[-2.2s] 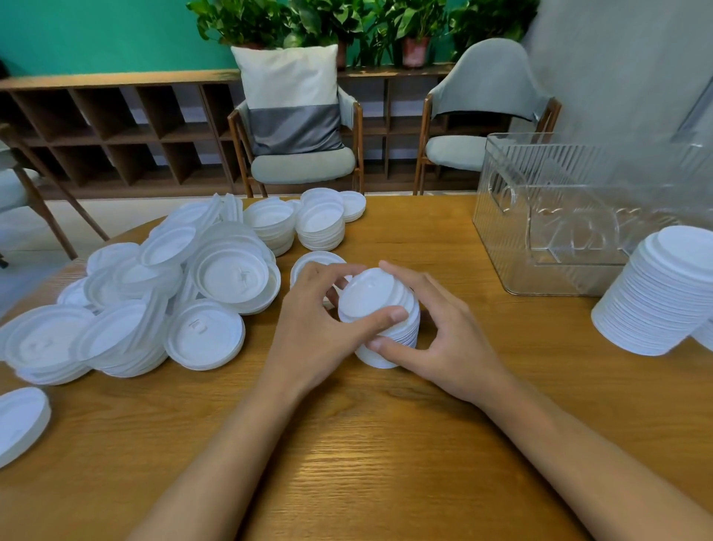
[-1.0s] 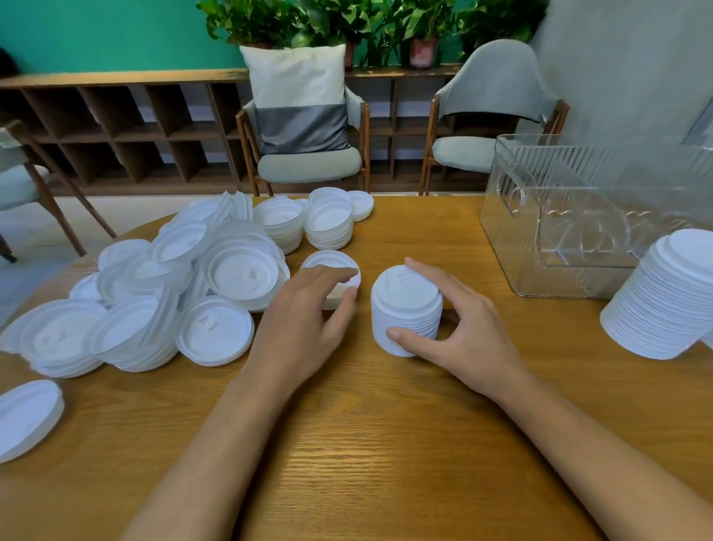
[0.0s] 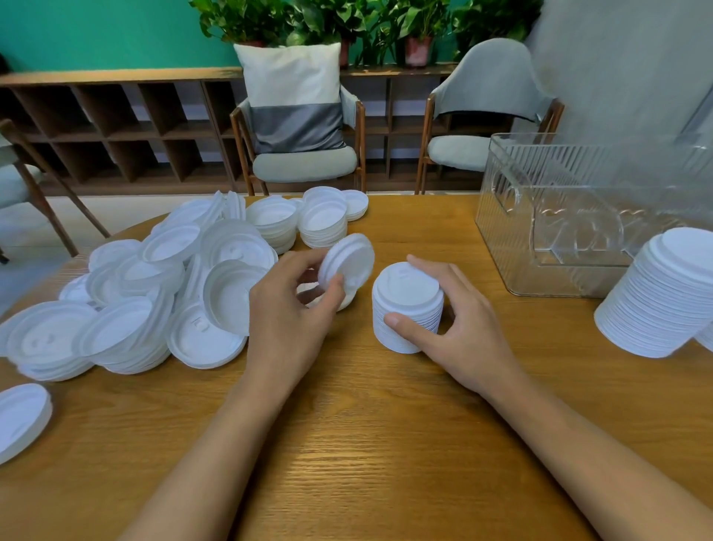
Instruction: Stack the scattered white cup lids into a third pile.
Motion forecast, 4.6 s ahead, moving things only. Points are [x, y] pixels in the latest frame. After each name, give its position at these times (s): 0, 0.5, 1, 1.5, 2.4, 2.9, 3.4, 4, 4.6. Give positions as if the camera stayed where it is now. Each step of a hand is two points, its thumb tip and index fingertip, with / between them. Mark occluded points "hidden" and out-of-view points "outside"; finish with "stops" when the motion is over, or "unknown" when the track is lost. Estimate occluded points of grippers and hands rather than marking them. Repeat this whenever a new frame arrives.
stack of white cup lids: [408, 308] [396, 328] [393, 326] [390, 323] [405, 312] [413, 308] [412, 308] [399, 320] [393, 319]
white cup lid: [346, 263] [371, 290] [385, 296] [388, 296] [405, 291] [413, 284] [414, 284] hidden hidden
white cup lid: hidden hidden hidden hidden [326, 278] [331, 281] [346, 255] [386, 290] [392, 295]
left hand: [337, 275]/[336, 254] [342, 272]/[357, 265] [372, 316]/[375, 248] [394, 319]/[368, 241] [347, 315]/[352, 297] [327, 313]/[350, 291] [331, 260]/[327, 239] [376, 292]/[374, 261] [413, 313]/[379, 271]
right hand: [392, 322]/[406, 260] [380, 342]/[396, 253] [380, 344]/[390, 266] [379, 346]/[396, 258] [390, 339]/[405, 263] [395, 331]/[411, 258] [397, 320]/[412, 257] [384, 336]/[393, 263] [381, 347]/[397, 255]

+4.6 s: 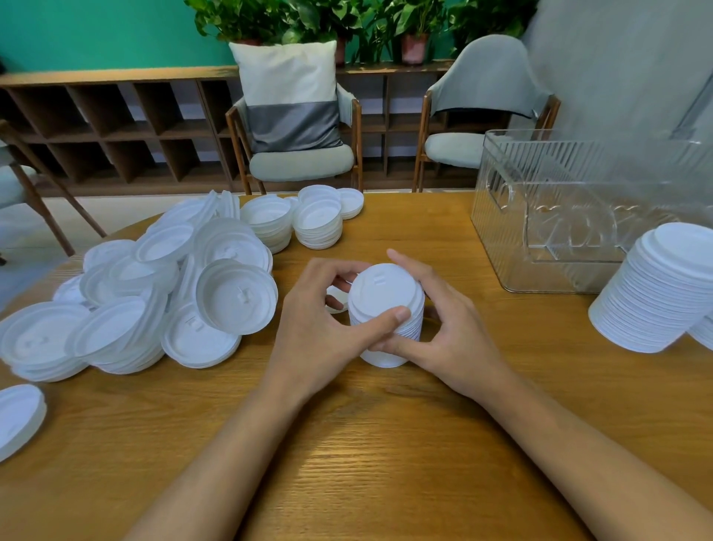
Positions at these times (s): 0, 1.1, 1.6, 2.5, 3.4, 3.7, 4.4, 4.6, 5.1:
stack of white cup lids: [385, 317] [385, 318] [385, 319] [403, 305] [392, 315] [388, 317] [388, 315] [387, 316] [411, 301]
white cup lid: [384, 292] [384, 294] [385, 294] [403, 280] hidden hidden hidden hidden hidden
white cup lid: hidden hidden hidden [340, 278] [379, 282] [383, 291] [387, 290] [387, 291] [411, 277]
left hand: [405, 311]/[371, 269] [414, 312]/[390, 268] [408, 311]/[389, 269] [346, 301]/[341, 286] [372, 283]/[367, 252] [378, 294]/[368, 248] [405, 308]/[375, 265] [409, 317]/[376, 271] [345, 316]/[349, 302]
right hand: [374, 344]/[389, 252] [381, 343]/[391, 257] [373, 346]/[389, 255] [386, 332]/[406, 249] [379, 337]/[393, 258] [375, 341]/[391, 253] [375, 345]/[391, 251] [376, 345]/[385, 261] [393, 323]/[411, 252]

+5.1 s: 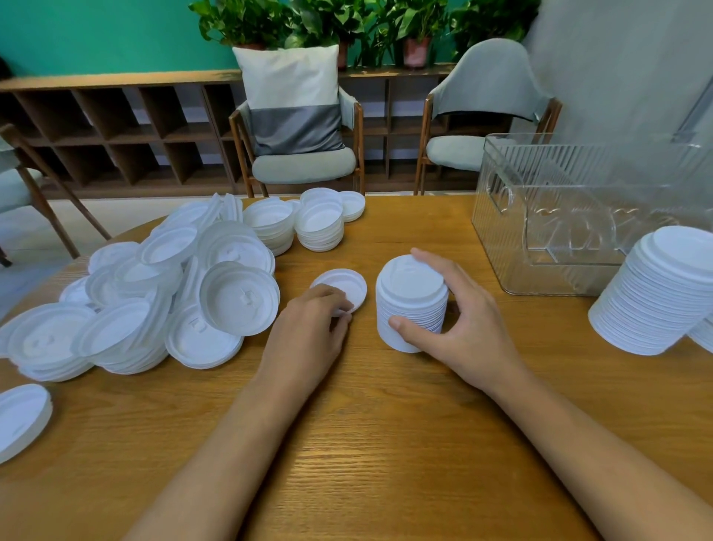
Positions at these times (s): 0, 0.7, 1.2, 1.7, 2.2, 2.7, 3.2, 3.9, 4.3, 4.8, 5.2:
stack of white cup lids: [411, 303] [400, 311] [387, 326] [384, 321] [383, 323] [384, 323] [360, 325] [375, 319] [375, 316] stops
white cup lid: [339, 291] [344, 267] [370, 296] [381, 291] [383, 295] [384, 298] [358, 295] [376, 290] [380, 288] hidden hidden
white cup lid: [239, 299] [239, 299] [239, 299] [239, 299] [239, 299] [239, 299] [224, 298] [300, 261] [335, 262] [366, 284] [373, 287]
left hand: [346, 317]/[350, 304] [303, 259]/[317, 235] [381, 289]/[371, 269] [395, 315]/[362, 237] [399, 317]/[365, 238] [393, 330]/[371, 256] [272, 325]/[269, 301] [296, 267]/[293, 247] [302, 252]/[312, 233] [385, 297]/[362, 255] [394, 306]/[373, 259]
right hand: [394, 325]/[411, 254] [386, 324]/[408, 242] [374, 341]/[379, 266] [376, 341]/[382, 268] [371, 343]/[387, 258] [374, 359]/[382, 275] [343, 354]/[362, 273] [362, 344]/[378, 270] [361, 328]/[389, 241] [364, 327]/[383, 251] [365, 330]/[382, 260]

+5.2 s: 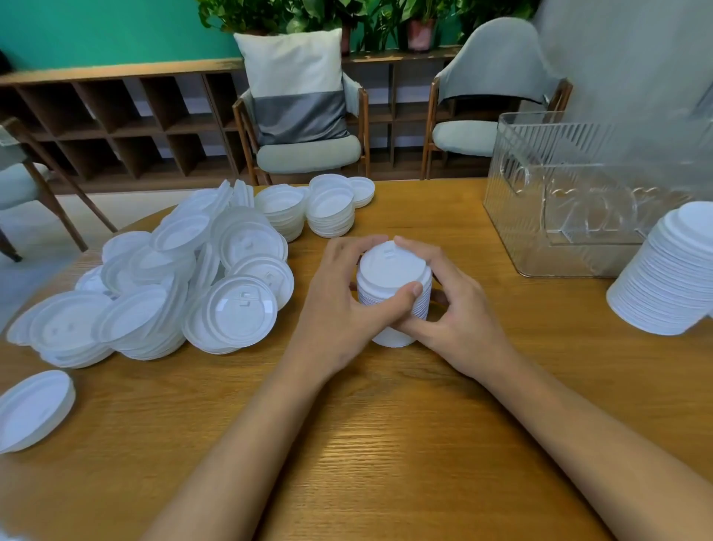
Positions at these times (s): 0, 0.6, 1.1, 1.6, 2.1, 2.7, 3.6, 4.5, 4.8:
stack of white cup lids: [394, 294] [436, 272] [433, 270] [436, 275] [437, 274] [430, 280] [439, 271] [439, 272] [433, 278]
white cup lid: [393, 267] [439, 243] [436, 241] [439, 247] [442, 245] hidden hidden hidden hidden
short stack of white cup lids: [330, 212] [330, 212] [342, 215] [355, 242] [363, 231] stops
white cup lid: [330, 202] [330, 202] [341, 207] [352, 236] [389, 219] [426, 245] [444, 241] [445, 239] [446, 246]
white cup lid: hidden hidden hidden hidden hidden [351, 231] [350, 240] [375, 225] [404, 229]
left hand: [412, 288]/[390, 241] [353, 249]/[342, 208] [340, 245]/[349, 230] [361, 266]/[358, 257] [365, 227]/[356, 197] [426, 263]/[407, 217] [353, 270]/[362, 251] [377, 229]/[360, 193] [404, 235]/[387, 205]
right hand: [383, 313]/[398, 242] [416, 290]/[442, 226] [412, 292]/[441, 228] [416, 295]/[441, 233] [417, 284]/[452, 206] [411, 293]/[433, 217] [421, 285]/[443, 224] [423, 277]/[452, 203] [418, 282]/[446, 204]

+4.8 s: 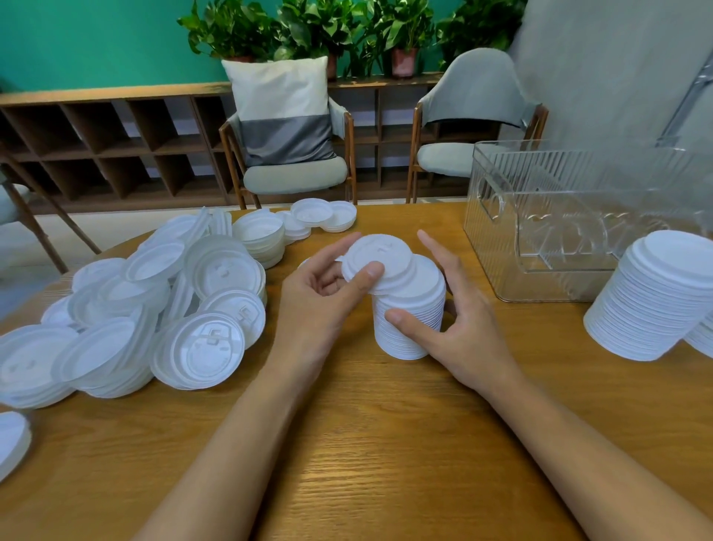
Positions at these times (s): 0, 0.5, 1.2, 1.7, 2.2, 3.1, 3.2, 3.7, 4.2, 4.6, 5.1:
white cup lid: [378, 260] [393, 273] [403, 278] [410, 273] [409, 274] hidden hidden hidden hidden hidden hidden
white cup lid: hidden [318, 272] [318, 272] [323, 272] [344, 249] [402, 270] [404, 271] [404, 274] [415, 268] stops
white cup lid: hidden hidden hidden hidden hidden [321, 277] [321, 277] [321, 277] [327, 275] [330, 276] [355, 243]
left hand: [377, 267]/[361, 235] [400, 278]/[379, 251] [387, 274]/[387, 261] [329, 293]/[337, 274] [334, 256]/[322, 229] [401, 284]/[384, 247] [404, 286]/[388, 247] [417, 291]/[397, 247] [337, 295]/[342, 274] [335, 297]/[342, 277] [333, 255]/[327, 227]
right hand: [393, 313]/[419, 234] [390, 314]/[411, 247] [388, 326]/[405, 259] [394, 319]/[414, 249] [401, 311]/[416, 249] [394, 311]/[417, 239] [394, 312]/[420, 235] [390, 323]/[412, 254] [394, 316]/[426, 249] stops

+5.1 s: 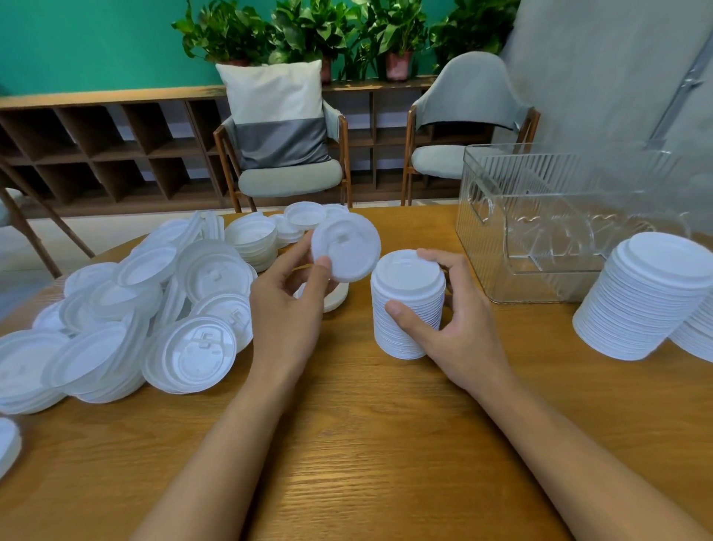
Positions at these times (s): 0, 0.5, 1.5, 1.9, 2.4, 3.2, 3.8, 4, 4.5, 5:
stack of white cup lids: [408, 305] [400, 310] [402, 307] [402, 307] [403, 307] [396, 314] [392, 315] stops
white cup lid: [345, 247] [397, 274] [401, 275] [401, 274] [402, 275] hidden hidden hidden hidden hidden
white cup lid: hidden hidden [322, 283] [319, 286] [333, 266] [385, 277] [384, 278] [387, 278] stops
left hand: [324, 259]/[318, 230] [367, 271]/[374, 255] [335, 307]/[338, 285] [327, 308]/[335, 285] [337, 272]/[334, 253] [366, 271]/[370, 249] [392, 298]/[382, 248] [402, 302]/[377, 242] [415, 298]/[383, 248] [414, 298]/[386, 255]
right hand: [394, 308]/[419, 256] [387, 315]/[409, 242] [386, 322]/[411, 257] [386, 321]/[411, 257] [392, 310]/[411, 256] [386, 315]/[404, 248] [382, 320]/[402, 248] [379, 323]/[412, 238] [378, 325]/[401, 244] [378, 328]/[398, 257]

